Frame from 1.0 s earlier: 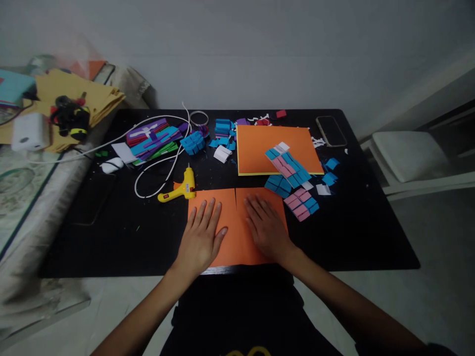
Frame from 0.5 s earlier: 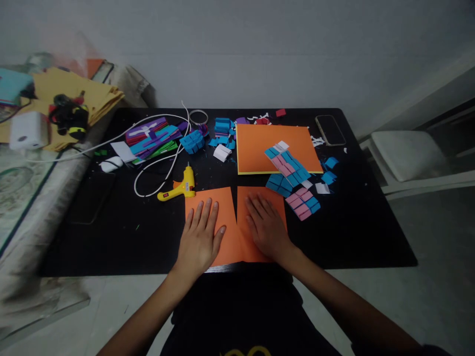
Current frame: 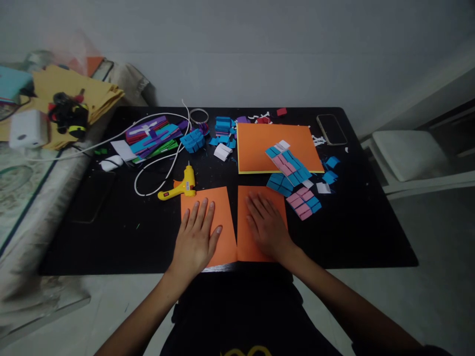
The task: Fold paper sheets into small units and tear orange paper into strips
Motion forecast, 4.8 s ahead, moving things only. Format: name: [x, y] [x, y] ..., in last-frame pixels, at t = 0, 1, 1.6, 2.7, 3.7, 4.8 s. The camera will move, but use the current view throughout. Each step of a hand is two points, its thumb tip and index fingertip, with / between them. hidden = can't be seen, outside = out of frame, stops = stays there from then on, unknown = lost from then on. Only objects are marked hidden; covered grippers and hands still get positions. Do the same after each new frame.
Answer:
orange paper half-sheet: [209, 227] [204, 245] [215, 138] [241, 177] [230, 169] [221, 189]
orange paper half-sheet: [263, 223] [258, 213] [263, 214] stops
left hand: [218, 227]/[214, 203] [195, 277]/[223, 258] [169, 117]/[174, 124] [237, 180]/[263, 161] [247, 168]/[246, 153] [244, 156]/[244, 152]
right hand: [249, 216]/[244, 198] [244, 207]/[238, 194] [312, 86]/[242, 133] [266, 142]/[260, 142] [277, 115]/[267, 123] [249, 153]/[248, 142]

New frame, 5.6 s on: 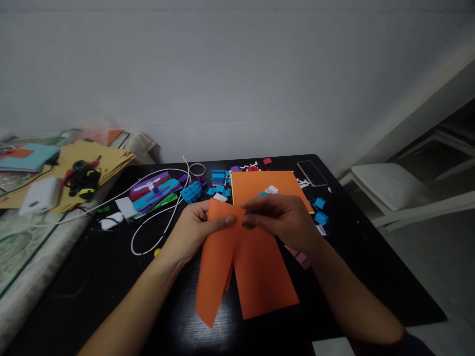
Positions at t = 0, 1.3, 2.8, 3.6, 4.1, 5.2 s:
orange paper half-sheet: [219, 257] [219, 262] [219, 259] [216, 264] [216, 267] [216, 262]
left hand: [237, 217]/[236, 213] [236, 222]/[237, 220] [220, 199]/[218, 207] [232, 216]/[229, 218] [233, 219]/[229, 220] [236, 218]/[230, 223]
right hand: [243, 218]/[242, 207] [243, 222]/[242, 215] [239, 212]/[242, 217] [239, 222]/[237, 212] [239, 224]/[238, 215] [236, 220]/[240, 223]

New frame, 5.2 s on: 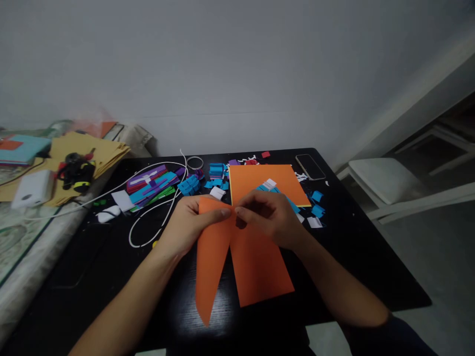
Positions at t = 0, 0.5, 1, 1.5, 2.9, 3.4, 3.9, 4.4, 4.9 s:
orange paper half-sheet: [213, 253] [217, 255] [220, 238] [223, 263] [236, 242] [239, 239] [246, 255] [246, 248] [240, 235]
left hand: [233, 211]/[227, 215] [212, 191]/[213, 199] [217, 194]/[216, 199] [239, 211]/[235, 218] [226, 213]/[221, 211] [225, 206]/[218, 195] [225, 216]/[228, 200] [225, 214]/[226, 205] [218, 205]/[215, 209]
right hand: [234, 212]/[237, 215] [240, 202]/[242, 208] [243, 195]/[244, 200] [232, 206]/[234, 209] [219, 234]/[222, 230] [227, 211]/[232, 201] [231, 210]/[234, 198] [228, 213]/[235, 200] [241, 195]/[244, 199]

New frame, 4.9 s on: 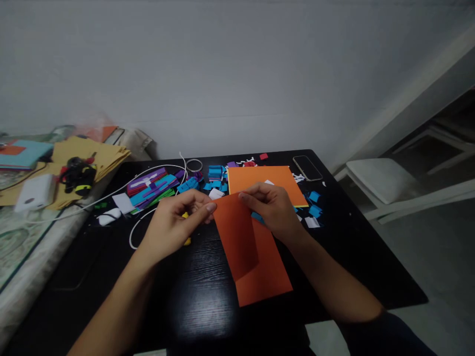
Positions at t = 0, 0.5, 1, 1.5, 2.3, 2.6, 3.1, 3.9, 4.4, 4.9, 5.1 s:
orange paper half-sheet: [237, 234] [236, 231] [237, 248] [220, 281] [207, 281] [209, 282] [202, 283] [220, 280] [230, 278] [224, 243] [239, 242]
left hand: [216, 205]/[213, 209] [211, 201]/[208, 206] [228, 213]/[226, 218] [188, 254]/[186, 262] [205, 291]/[212, 270] [215, 294]/[211, 268] [183, 293]/[178, 269] [206, 292]/[211, 271] [222, 286]/[219, 266] [229, 230]/[220, 232] [237, 230]/[229, 230]
right hand: [237, 196]/[241, 199] [234, 197]/[236, 203] [218, 218]/[224, 227] [249, 263]/[255, 270] [228, 290]/[211, 276] [226, 289]/[210, 271] [235, 285]/[220, 271] [241, 273]/[231, 261] [253, 262]/[245, 251] [241, 220]/[241, 219] [244, 226]/[242, 221]

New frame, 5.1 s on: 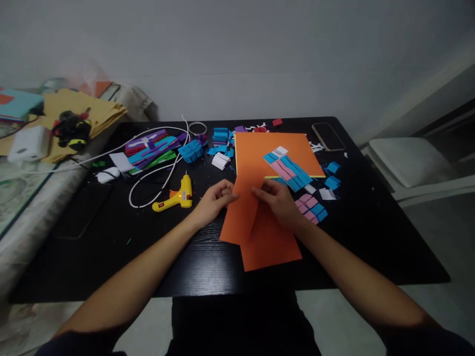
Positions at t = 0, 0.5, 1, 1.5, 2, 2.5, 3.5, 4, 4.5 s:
orange paper half-sheet: [243, 206] [246, 225] [241, 231] [227, 244] [223, 243] [230, 238] [225, 229] [226, 231] [228, 233]
left hand: [242, 192]/[234, 194] [238, 195]/[231, 204] [239, 200]/[228, 197] [237, 213]/[237, 215] [243, 226]/[234, 222] [248, 223]/[238, 218] [239, 202]/[235, 211] [241, 204]/[236, 202] [240, 205]/[243, 196]
right hand: [251, 189]/[249, 186] [247, 194]/[256, 189] [256, 190]/[254, 204] [248, 223]/[242, 213] [241, 213]/[253, 217] [244, 201]/[245, 193] [243, 202]/[245, 186] [247, 197]/[245, 188] [249, 196]/[245, 188]

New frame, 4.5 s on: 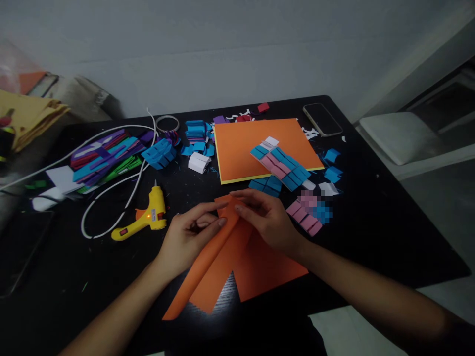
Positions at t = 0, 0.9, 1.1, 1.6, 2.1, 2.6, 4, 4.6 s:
orange paper half-sheet: [212, 262] [213, 264] [213, 264] [210, 264] [210, 263] [211, 261] [254, 286] [194, 248]
left hand: [225, 221]/[228, 207] [224, 222]/[229, 207] [225, 223]/[230, 207] [223, 221]/[228, 206] [222, 221]/[227, 204] [222, 220]/[226, 203] [228, 222]/[219, 231] [136, 281]/[144, 280]
right hand: [234, 207]/[230, 196] [236, 206]/[233, 201] [236, 206]/[233, 200] [236, 204]/[231, 199] [232, 210]/[235, 193] [232, 208]/[237, 195] [222, 234]/[226, 207] [238, 245]/[235, 212]

